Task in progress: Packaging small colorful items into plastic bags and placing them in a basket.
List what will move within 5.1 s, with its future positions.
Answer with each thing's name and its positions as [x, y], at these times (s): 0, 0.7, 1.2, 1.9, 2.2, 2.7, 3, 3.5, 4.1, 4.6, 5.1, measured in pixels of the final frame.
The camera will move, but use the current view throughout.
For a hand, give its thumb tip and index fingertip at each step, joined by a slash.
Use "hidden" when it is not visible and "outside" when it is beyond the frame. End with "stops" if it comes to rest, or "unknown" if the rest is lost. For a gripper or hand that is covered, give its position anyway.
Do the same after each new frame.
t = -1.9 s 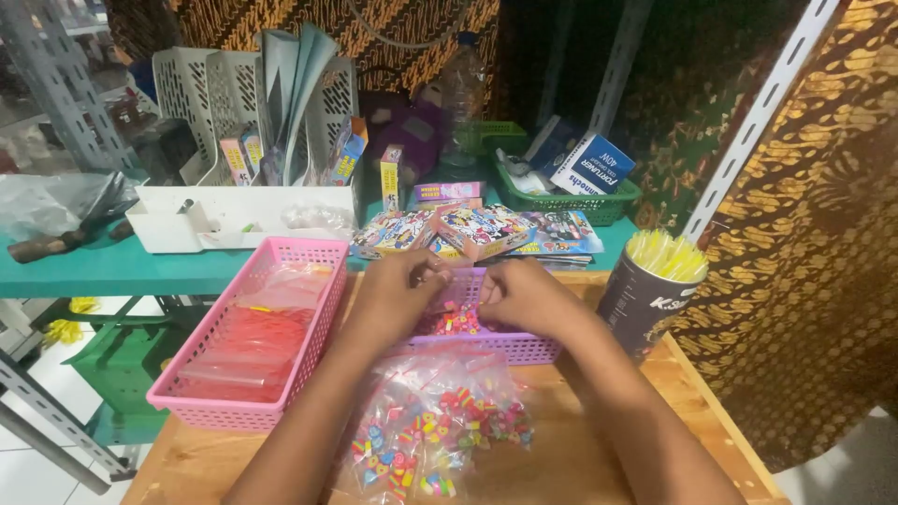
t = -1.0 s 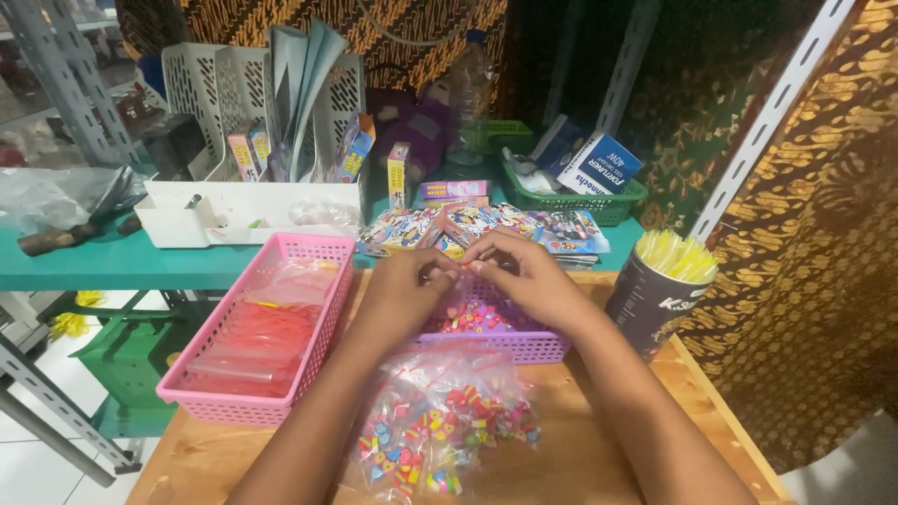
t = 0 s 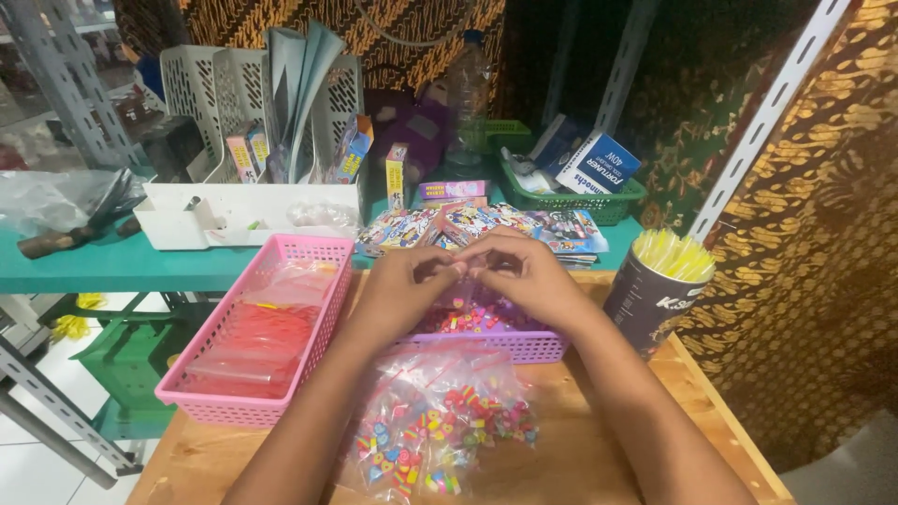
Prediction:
left hand: [464, 271]/[464, 264] [447, 256]/[457, 254] [444, 267]/[452, 258] [441, 262]/[447, 262] [441, 264]/[446, 265] [442, 265]/[446, 266] [440, 267]/[444, 269] [447, 272]/[452, 272] [451, 268]/[461, 260] [446, 266]/[452, 257] [452, 280]/[455, 266]
right hand: [472, 275]/[455, 255] [492, 267]/[482, 249] [488, 307]/[484, 306] [488, 322]/[477, 319] [490, 324]/[479, 321] [492, 328]/[479, 321] [485, 303]/[475, 296] [481, 309]/[476, 302] [488, 305]/[477, 302] [496, 250]/[488, 226] [476, 250]/[470, 237]

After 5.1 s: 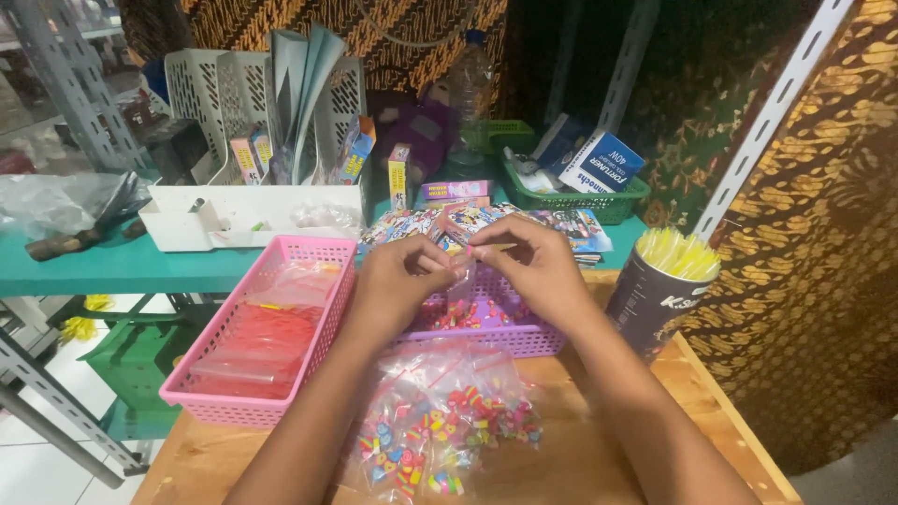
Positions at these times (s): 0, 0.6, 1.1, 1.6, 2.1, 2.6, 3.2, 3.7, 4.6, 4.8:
left hand: [455, 281]/[457, 267] [466, 277]/[463, 258] [465, 273]/[462, 258] [461, 269]/[463, 257] [461, 279]/[466, 265] [449, 272]/[453, 262] [447, 270]/[449, 259] [446, 270]/[450, 258] [452, 288]/[444, 289] [450, 282]/[450, 282]
right hand: [478, 250]/[472, 238] [473, 258]/[468, 256] [476, 280]/[460, 267] [472, 276]/[464, 250] [480, 267]/[482, 231] [489, 277]/[482, 288] [474, 287]/[491, 326] [476, 287]/[498, 325] [480, 300]/[502, 331] [477, 298]/[503, 332]

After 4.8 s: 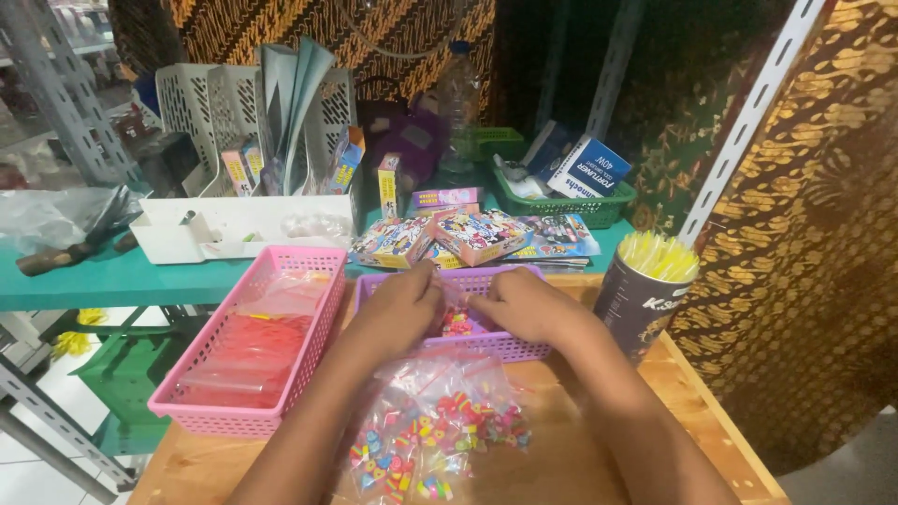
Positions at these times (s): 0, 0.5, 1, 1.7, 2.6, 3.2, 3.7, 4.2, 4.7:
small clear zip bag with colorful beads: [449, 295] [443, 299] [447, 300] [440, 275] [448, 292] [447, 289] [448, 287] [457, 258] [457, 260]
left hand: [438, 285]/[439, 286] [433, 291]/[421, 288] [439, 291]/[438, 293] [440, 277]/[446, 268] [452, 292]/[446, 281] [455, 293]/[447, 274] [446, 269]/[448, 250] [448, 291]/[451, 272] [455, 287]/[458, 274]
right hand: [465, 301]/[492, 334] [466, 296]/[494, 328] [471, 290]/[491, 321] [484, 269]/[478, 273] [458, 268]/[451, 263] [456, 266]/[445, 263] [464, 293]/[450, 264] [472, 262]/[468, 236] [468, 280]/[465, 269]

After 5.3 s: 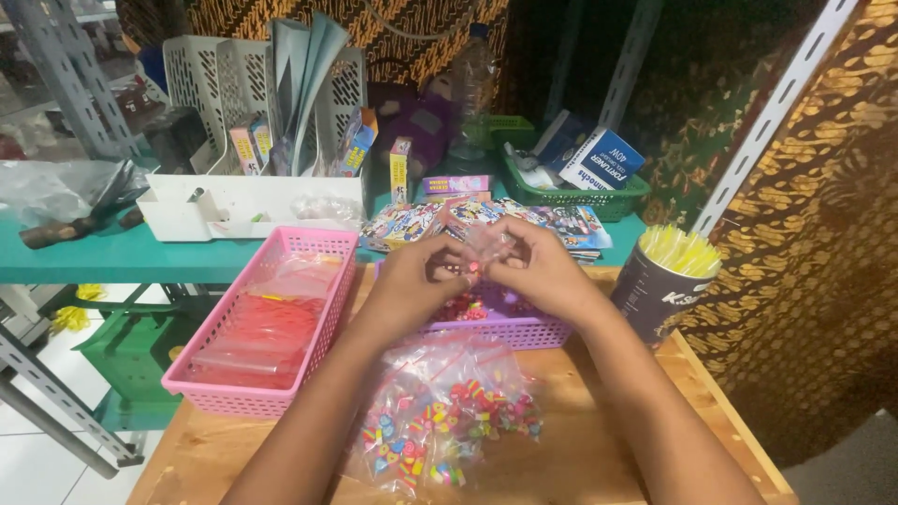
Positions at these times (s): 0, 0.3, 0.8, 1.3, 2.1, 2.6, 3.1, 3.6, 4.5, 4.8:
small clear zip bag with colorful beads: [478, 252] [479, 249] [478, 247] [473, 257] [461, 256] [456, 258] [455, 260] [461, 262] [467, 279] [466, 282]
left hand: [474, 287]/[477, 261] [465, 276]/[471, 261] [463, 276]/[469, 260] [465, 275]/[467, 265] [450, 260]/[448, 251] [444, 257]/[450, 246] [445, 252]/[451, 248] [445, 256]/[459, 246] [463, 272]/[463, 258] [469, 275]/[463, 266]
right hand: [485, 278]/[480, 250] [484, 270]/[478, 241] [476, 279]/[470, 271] [478, 284]/[465, 272] [490, 258]/[464, 263] [484, 276]/[477, 307] [477, 271]/[479, 305] [492, 251]/[478, 277] [477, 266]/[471, 260] [476, 269]/[472, 261]

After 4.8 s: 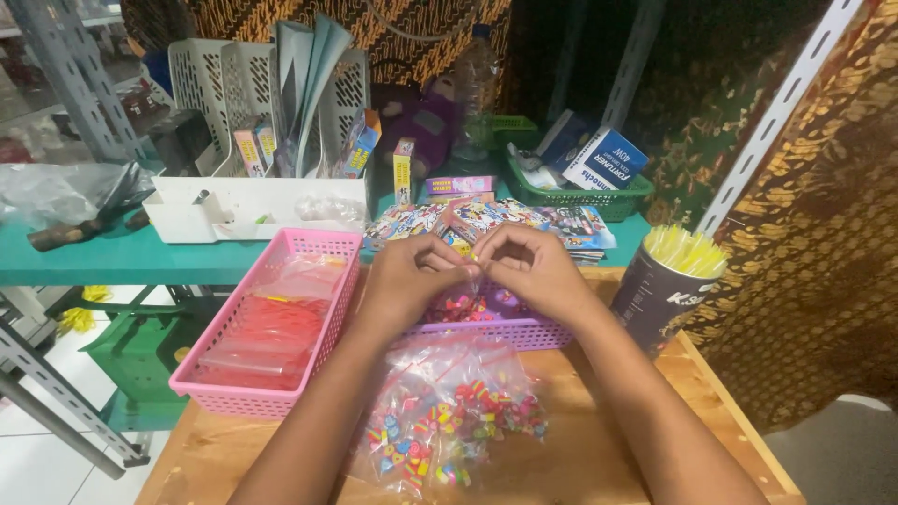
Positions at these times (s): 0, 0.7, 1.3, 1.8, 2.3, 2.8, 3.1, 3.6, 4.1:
small clear zip bag with colorful beads: [470, 283] [468, 284] [469, 273] [468, 262] [473, 251] stops
left hand: [474, 277]/[467, 267] [470, 271]/[461, 262] [466, 264]/[467, 252] [458, 259]/[465, 249] [465, 282]/[468, 251] [458, 275]/[462, 259] [458, 271]/[459, 261] [466, 275]/[461, 264] [464, 266]/[464, 258]
right hand: [480, 271]/[476, 263] [478, 276]/[467, 255] [475, 268]/[464, 245] [473, 277]/[466, 272] [478, 266]/[473, 244] [493, 264]/[473, 251] [497, 268]/[474, 254] [490, 257]/[471, 255] [488, 251]/[470, 255]

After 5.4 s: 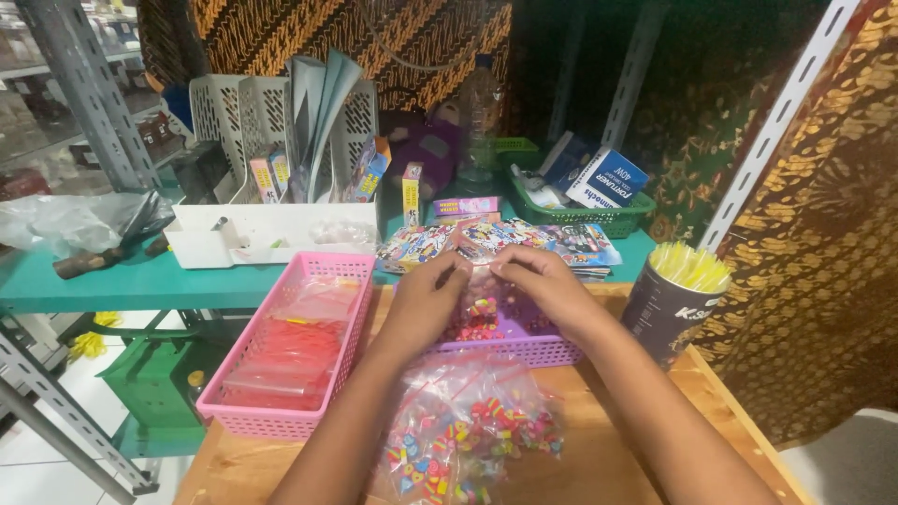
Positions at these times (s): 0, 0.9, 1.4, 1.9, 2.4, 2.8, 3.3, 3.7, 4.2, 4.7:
small clear zip bag with colorful beads: [480, 290] [478, 302] [497, 306] [480, 399] [450, 418] [435, 420] hidden hidden hidden hidden
small empty clear zip bag: hidden hidden hidden hidden hidden hidden [318, 294] [474, 268] [518, 333] [491, 293]
left hand: [466, 275]/[479, 286] [472, 284]/[480, 289] [487, 272]/[498, 260] [460, 397]/[476, 376] [414, 432]/[426, 395] [293, 340]/[302, 319] [304, 289]/[312, 300] [474, 270]/[463, 269] [518, 328]/[525, 322] [475, 301]/[472, 298]
right hand: [499, 269]/[487, 278] [490, 285]/[489, 293] [511, 274]/[512, 281] [499, 376]/[490, 377] [484, 413]/[466, 367] [492, 403]/[481, 385] [499, 391]/[495, 378] [552, 356]/[548, 326] [533, 363]/[528, 327] [512, 276]/[505, 272]

